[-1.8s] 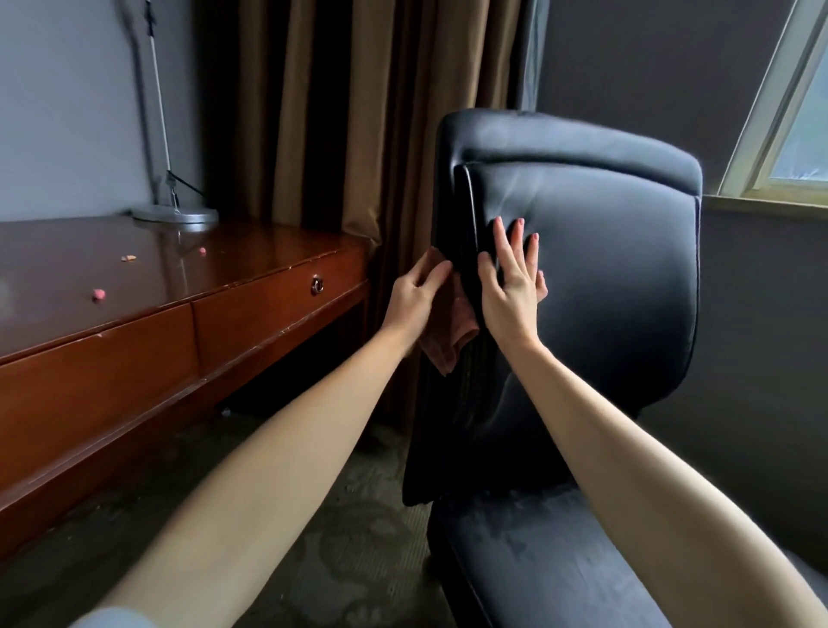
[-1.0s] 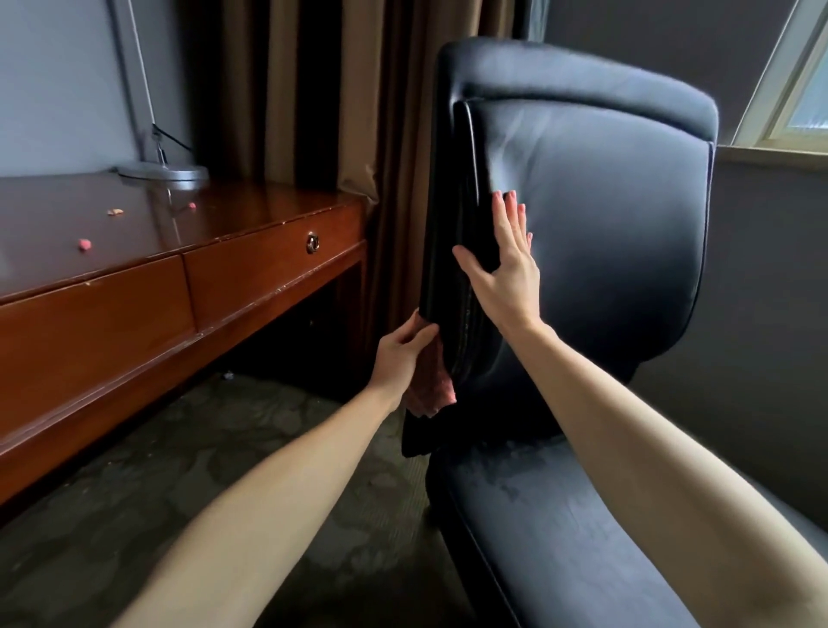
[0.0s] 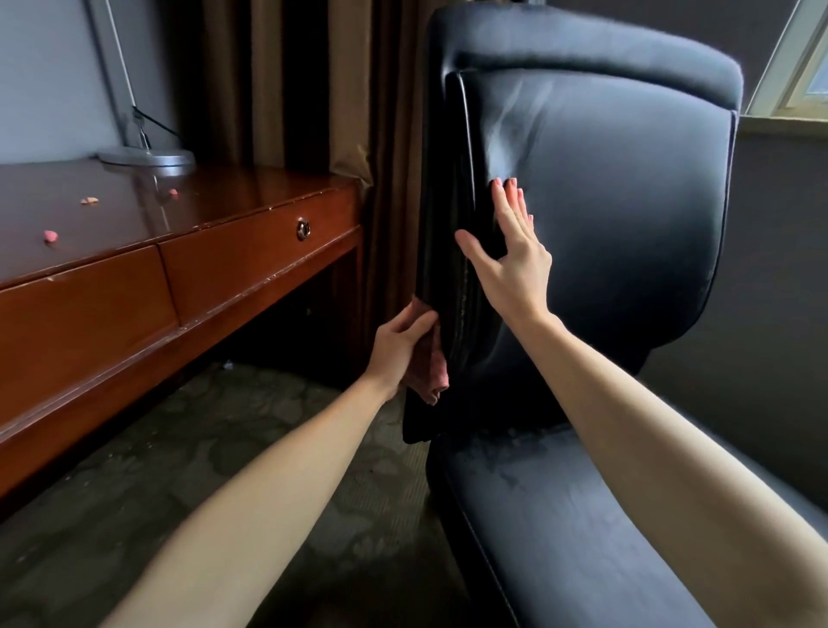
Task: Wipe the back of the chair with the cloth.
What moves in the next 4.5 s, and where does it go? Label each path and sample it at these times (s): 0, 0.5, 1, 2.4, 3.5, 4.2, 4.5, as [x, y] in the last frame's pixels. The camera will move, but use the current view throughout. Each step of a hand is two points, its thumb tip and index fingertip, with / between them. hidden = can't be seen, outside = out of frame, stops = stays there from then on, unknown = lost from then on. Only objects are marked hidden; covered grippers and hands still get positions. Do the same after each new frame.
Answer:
pink cloth: [428, 359] [430, 301] [424, 339] [424, 387] [428, 332] [432, 301] [425, 374]
left hand: [436, 318]/[439, 301] [422, 250]/[439, 247] [423, 301]/[424, 286] [423, 350]/[421, 333] [428, 294]/[424, 273] [431, 253]/[425, 238] [424, 335]/[419, 319]
right hand: [462, 230]/[500, 180] [465, 230]/[503, 179] [464, 232]/[499, 185] [458, 257]/[496, 198] [469, 249]/[489, 202] [483, 254]/[498, 206] [467, 258]/[495, 206]

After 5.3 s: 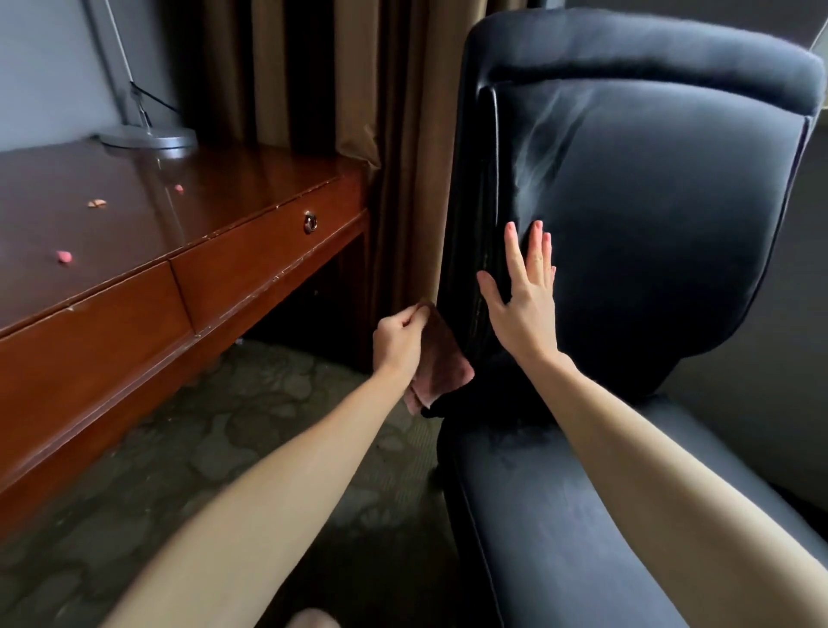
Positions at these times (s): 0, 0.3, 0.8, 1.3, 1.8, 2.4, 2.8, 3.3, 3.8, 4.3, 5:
pink cloth: [440, 360] [447, 330] [561, 171] [812, 113] outside outside outside outside outside outside outside
left hand: [423, 305]/[424, 303] [428, 276]/[440, 285] [552, 112]/[578, 102] [790, 83]/[783, 84] outside outside/[819, 26] outside/[801, 47] outside outside outside outside
right hand: [483, 274]/[512, 225] [506, 273]/[528, 222] [568, 127]/[545, 180] [805, 73]/[792, 60] outside outside outside outside outside outside outside

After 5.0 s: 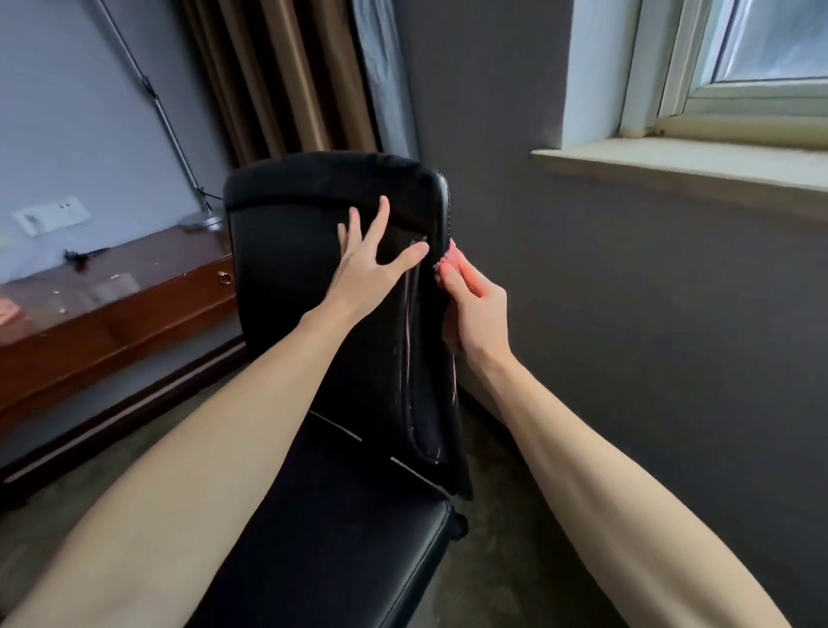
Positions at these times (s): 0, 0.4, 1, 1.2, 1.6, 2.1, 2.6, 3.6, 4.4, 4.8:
pink cloth: [450, 308] [456, 289] [457, 362] [458, 303] [460, 393] [455, 407] [453, 375] [444, 354] [438, 284] [419, 227]
left hand: [424, 241]/[383, 194] [421, 264]/[403, 223] [432, 289]/[402, 235] [430, 297]/[400, 243] [433, 313]/[401, 261] [429, 342]/[405, 293] [424, 335]/[402, 288] [412, 323]/[396, 280] [378, 308]/[370, 269] [376, 297]/[369, 256]
right hand: [443, 266]/[443, 246] [449, 246]/[447, 224] [456, 332]/[451, 304] [456, 262]/[456, 231] [459, 381]/[457, 348] [457, 399]/[459, 368] [454, 375]/[459, 345] [443, 345]/[448, 319] [436, 274]/[438, 248] [392, 244]/[391, 239]

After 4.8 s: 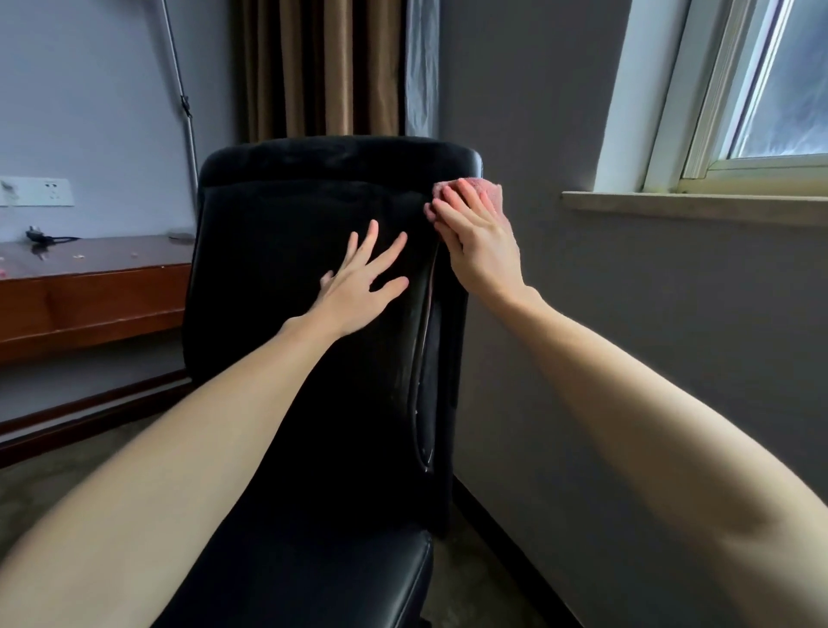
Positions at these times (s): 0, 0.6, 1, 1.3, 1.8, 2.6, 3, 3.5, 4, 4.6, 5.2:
pink cloth: [474, 199] [473, 214] [444, 242] [426, 253] [442, 287] [428, 324] [419, 289] [412, 255] [403, 283] [381, 340] [396, 267]
left hand: [405, 277]/[405, 233] [402, 283]/[403, 238] [399, 284]/[396, 237] [398, 284]/[395, 237] [399, 285]/[398, 238] [385, 300]/[393, 254] [375, 304]/[390, 259] [376, 312]/[381, 254] [381, 331]/[379, 258] [346, 356]/[355, 293] [357, 363]/[362, 294]
right hand: [442, 212]/[437, 212] [433, 236]/[430, 217] [434, 273]/[416, 241] [418, 249]/[428, 241] [441, 248]/[439, 249] [428, 292]/[431, 302] [421, 256]/[424, 269] [410, 244]/[407, 232] [399, 271]/[395, 259] [379, 337]/[373, 325] [389, 257]/[386, 249]

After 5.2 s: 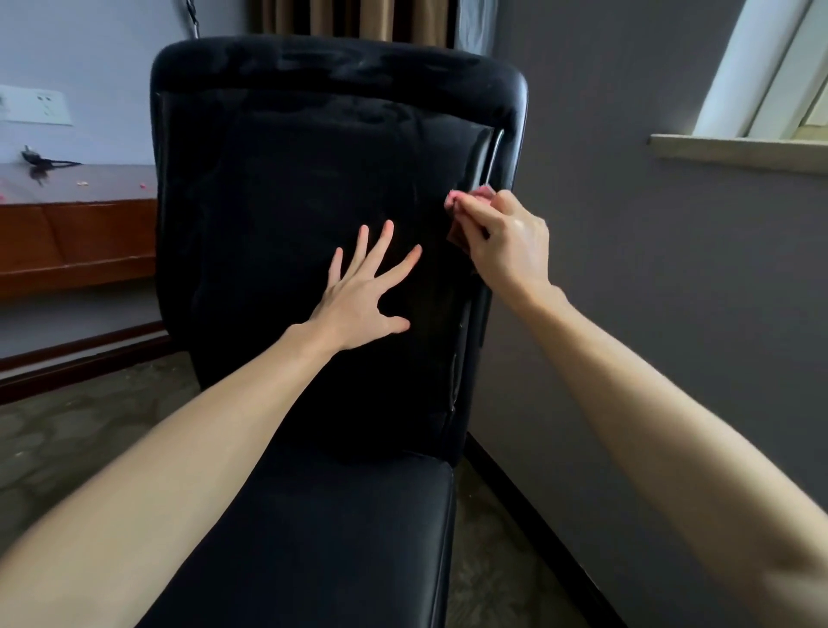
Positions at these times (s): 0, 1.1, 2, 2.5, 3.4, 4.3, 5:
pink cloth: [466, 214] [522, 349] [556, 298] [543, 307] [540, 307] [509, 406] [492, 448]
left hand: [405, 323]/[416, 244] [464, 320]/[467, 273] [502, 276]/[483, 211] [502, 274]/[485, 212] [501, 295]/[485, 229] [504, 356]/[476, 271] [497, 351]/[471, 268]
right hand: [460, 200]/[454, 191] [536, 322]/[530, 300] [584, 271]/[563, 277] [566, 291]/[535, 284] [556, 285]/[563, 258] [526, 393]/[535, 363] [508, 428]/[510, 405]

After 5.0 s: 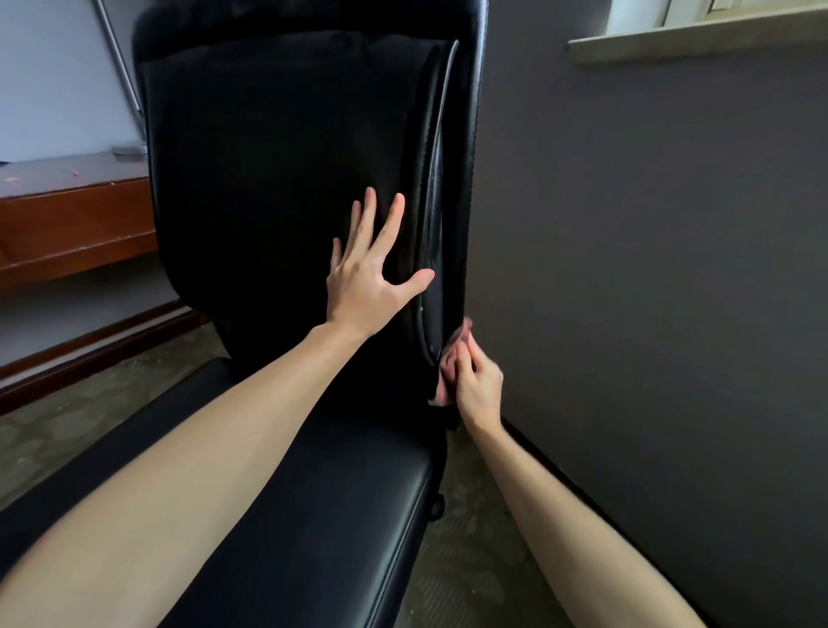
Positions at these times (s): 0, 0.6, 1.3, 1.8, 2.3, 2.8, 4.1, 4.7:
pink cloth: [449, 365] [445, 351] [451, 297] [475, 415] [470, 459] [470, 404] [482, 201] [475, 207]
left hand: [430, 269]/[394, 193] [431, 281]/[373, 211] [435, 291]/[381, 213] [464, 348]/[391, 255] [452, 361]/[395, 270] [450, 361]/[394, 272] [447, 212]/[414, 146] [448, 209]/[415, 149]
right hand: [460, 345]/[462, 325] [457, 337]/[457, 319] [468, 279]/[466, 258] [489, 387]/[485, 365] [485, 441]/[483, 421] [490, 381]/[489, 361] [510, 160]/[512, 141] [502, 170]/[506, 141]

